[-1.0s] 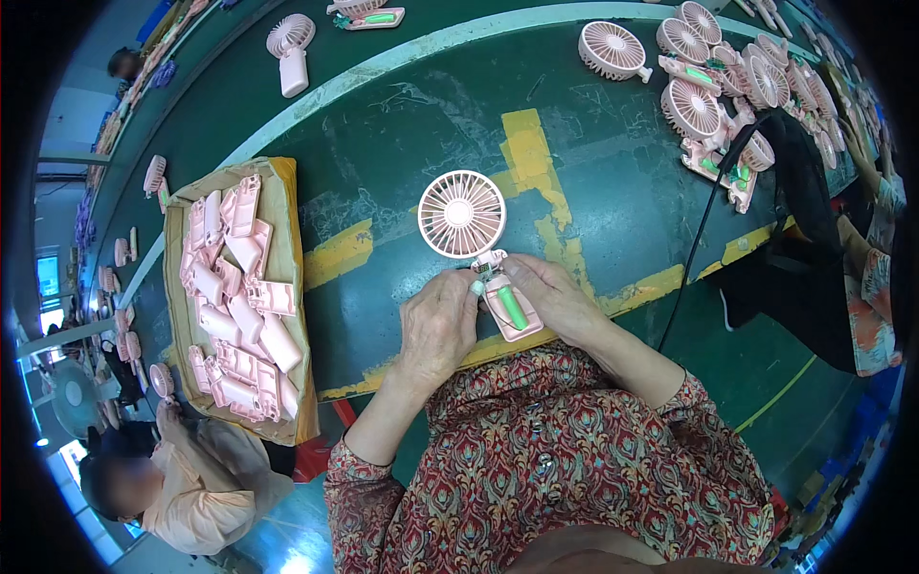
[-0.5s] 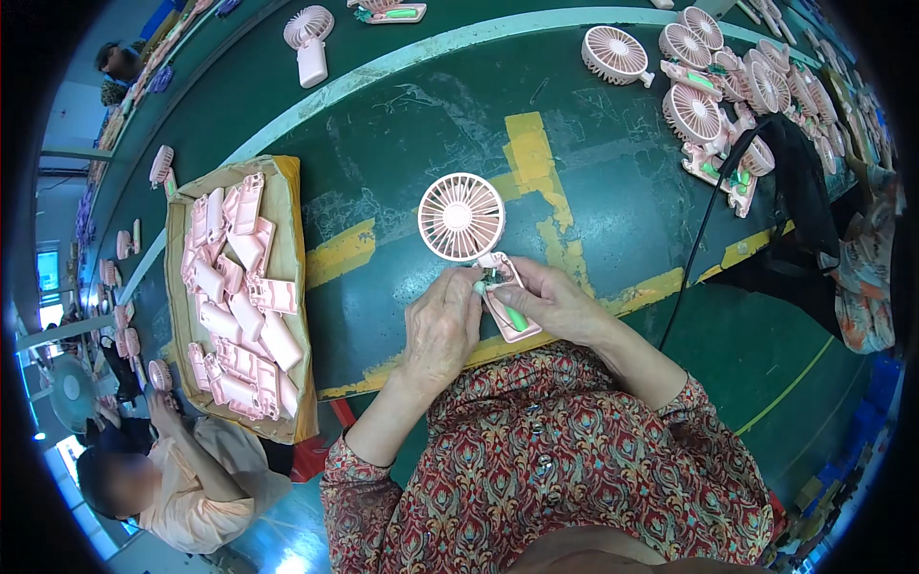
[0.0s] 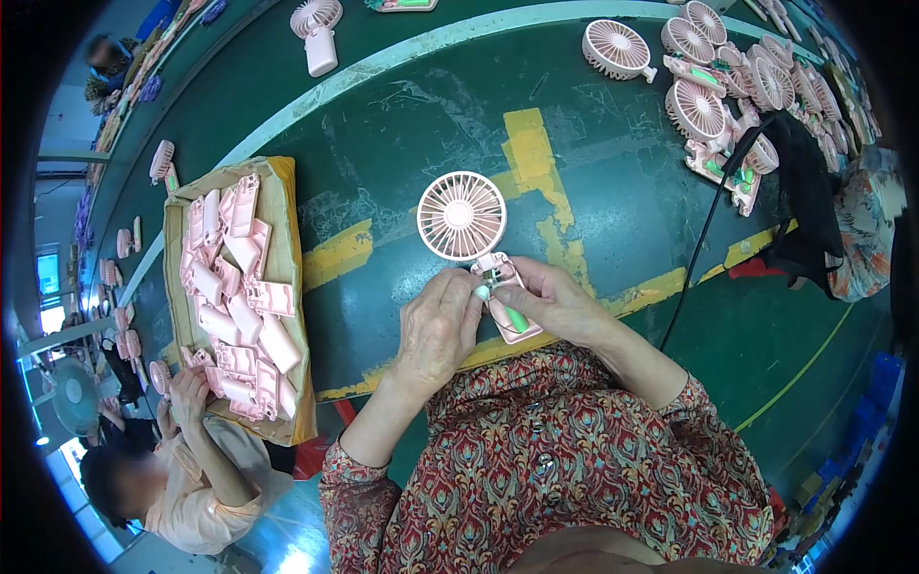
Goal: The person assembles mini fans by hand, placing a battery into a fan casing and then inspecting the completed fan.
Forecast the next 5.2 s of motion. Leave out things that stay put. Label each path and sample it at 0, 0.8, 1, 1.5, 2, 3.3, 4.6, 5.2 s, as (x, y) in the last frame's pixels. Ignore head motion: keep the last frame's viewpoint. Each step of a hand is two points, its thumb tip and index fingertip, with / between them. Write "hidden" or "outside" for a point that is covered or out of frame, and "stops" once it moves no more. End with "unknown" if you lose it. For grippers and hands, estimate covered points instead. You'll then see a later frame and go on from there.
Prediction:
pink mini fan with green battery in open handle: (481, 255) (479, 255) (478, 256) (477, 254) (480, 253) (478, 250) (495, 236) (499, 231)
left hand: (476, 295)/(474, 286) (472, 296)/(473, 283) (479, 300)/(488, 273) (488, 311)/(496, 270) (483, 293)/(496, 267) (480, 288)/(491, 257) (484, 295)/(468, 262) (478, 338)/(480, 314)
right hand: (498, 291)/(485, 280) (498, 290)/(485, 280) (497, 290)/(482, 275) (499, 292)/(485, 271) (515, 243)/(493, 264) (513, 253)/(492, 261) (518, 246)/(501, 247) (515, 247)/(495, 245)

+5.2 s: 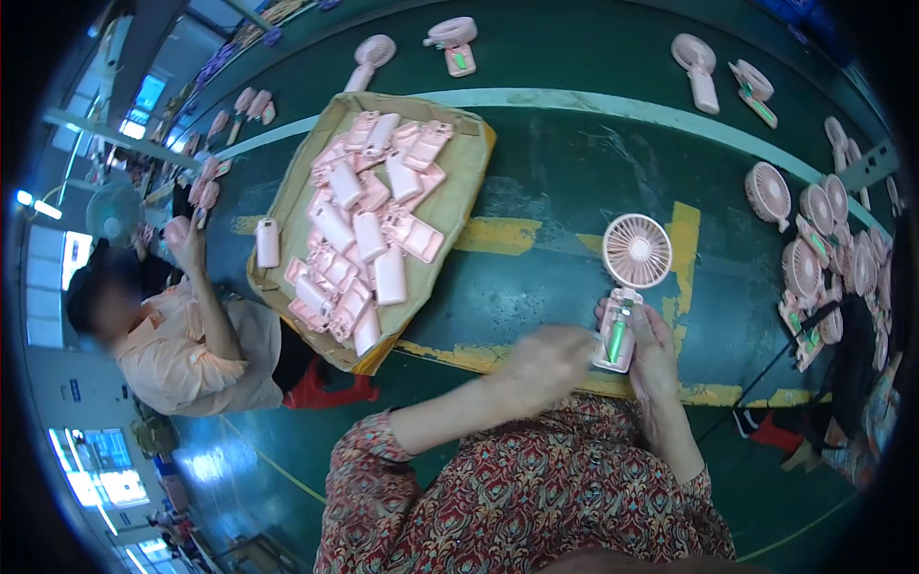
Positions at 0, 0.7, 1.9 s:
pink plastic handle cover: hidden (417, 214) (596, 325)
left hand: (574, 364)/(588, 344) (421, 215)/(391, 176) (594, 358)/(584, 300)
right hand: (636, 307)/(618, 298) (630, 302)/(609, 298) (620, 325)/(607, 296)

